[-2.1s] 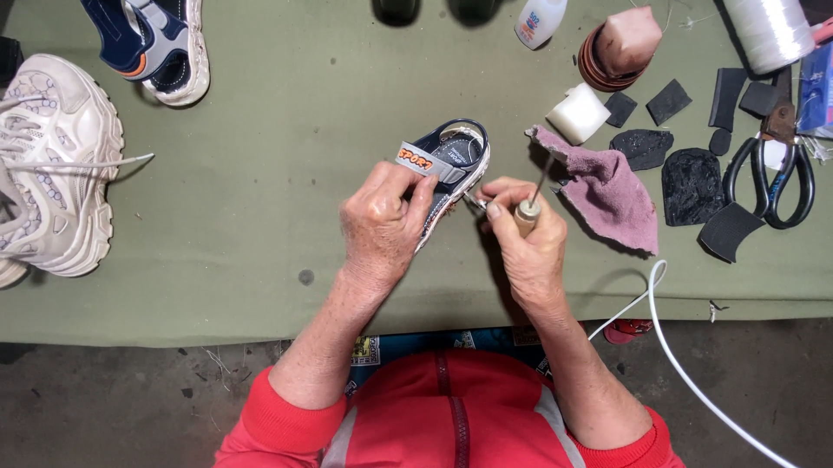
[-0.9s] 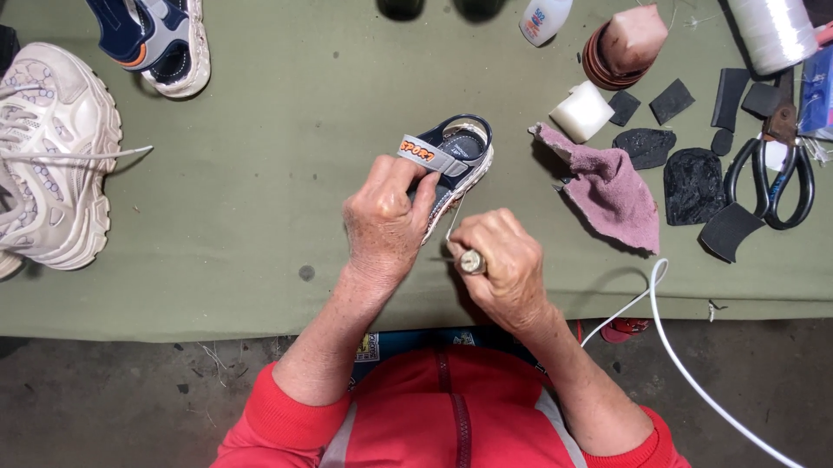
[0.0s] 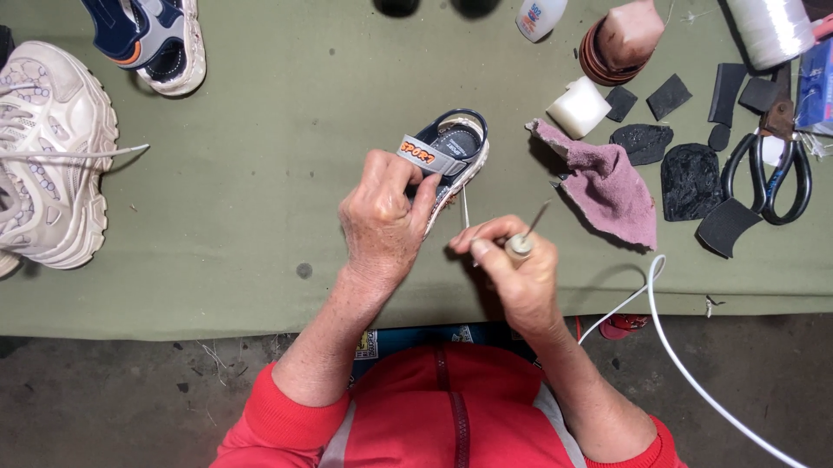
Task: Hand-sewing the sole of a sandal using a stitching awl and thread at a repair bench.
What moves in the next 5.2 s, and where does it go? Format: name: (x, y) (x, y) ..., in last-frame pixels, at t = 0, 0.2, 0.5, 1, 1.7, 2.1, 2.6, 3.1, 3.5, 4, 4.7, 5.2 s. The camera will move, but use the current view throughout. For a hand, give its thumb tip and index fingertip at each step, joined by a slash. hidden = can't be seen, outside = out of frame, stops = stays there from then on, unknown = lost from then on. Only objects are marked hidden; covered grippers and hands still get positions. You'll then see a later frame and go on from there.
navy and grey child's sandal: (440, 169) (443, 173) (449, 176) (442, 208) (419, 239) (411, 253) (408, 252) (407, 252) (408, 253) (408, 252) (457, 201) (467, 208)
wooden-handled stitching awl: (519, 244) (541, 232) (528, 235) (528, 235) (537, 192) (523, 163) (564, 136) (487, 189) (506, 182) (512, 226) (536, 217) (546, 213)
white sewing thread: (466, 211) (475, 214) (478, 213) (481, 214) (456, 202) (451, 208) (484, 185) (465, 192) (460, 193) (429, 168) stops
left hand: (436, 177)/(417, 187) (469, 184)/(433, 139) (450, 166)/(445, 174) (447, 170)/(439, 175) (412, 217)/(398, 165) (416, 191)/(408, 189) (451, 196)/(440, 207) (451, 188)/(441, 204) (426, 193)/(426, 190) (397, 207)/(399, 202) (398, 200)/(402, 179) (426, 232)/(428, 179)
right hand: (470, 239)/(467, 247) (496, 225)/(494, 233) (481, 230)/(481, 236) (483, 231)/(482, 238) (491, 183)/(493, 190) (481, 162)/(487, 158) (518, 131)/(522, 127) (463, 196)/(465, 164) (493, 181)/(499, 180) (476, 230)/(476, 210) (502, 215)/(548, 161) (511, 214)/(554, 158)

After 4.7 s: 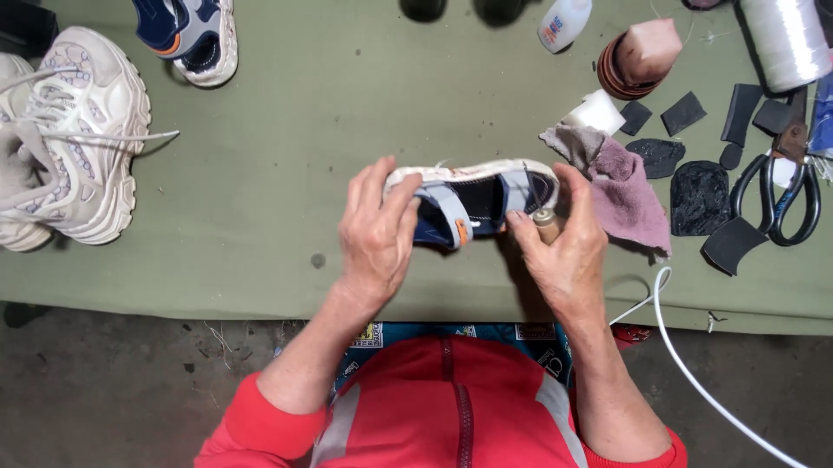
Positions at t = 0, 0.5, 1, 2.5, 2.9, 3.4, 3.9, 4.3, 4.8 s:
navy and grey child's sandal: (469, 202) (477, 209) (482, 210) (487, 205) (489, 214) (486, 204) stops
wooden-handled stitching awl: (544, 221) (554, 218) (536, 244) (506, 262) (506, 270) (502, 262) (501, 253) (497, 245) (496, 247)
left hand: (412, 197)/(417, 178) (437, 229)/(442, 179) (432, 216)/(432, 184) (445, 226)/(435, 195) (445, 228)/(445, 211) (443, 226)/(439, 202) (439, 219)/(446, 205) stops
right hand: (510, 218)/(559, 167) (519, 217)/(564, 165) (527, 260)/(542, 232) (508, 272)/(507, 244) (507, 283)/(504, 254) (502, 274)/(500, 246) (503, 264)/(500, 237) (501, 254)/(495, 232) (498, 258)/(501, 245)

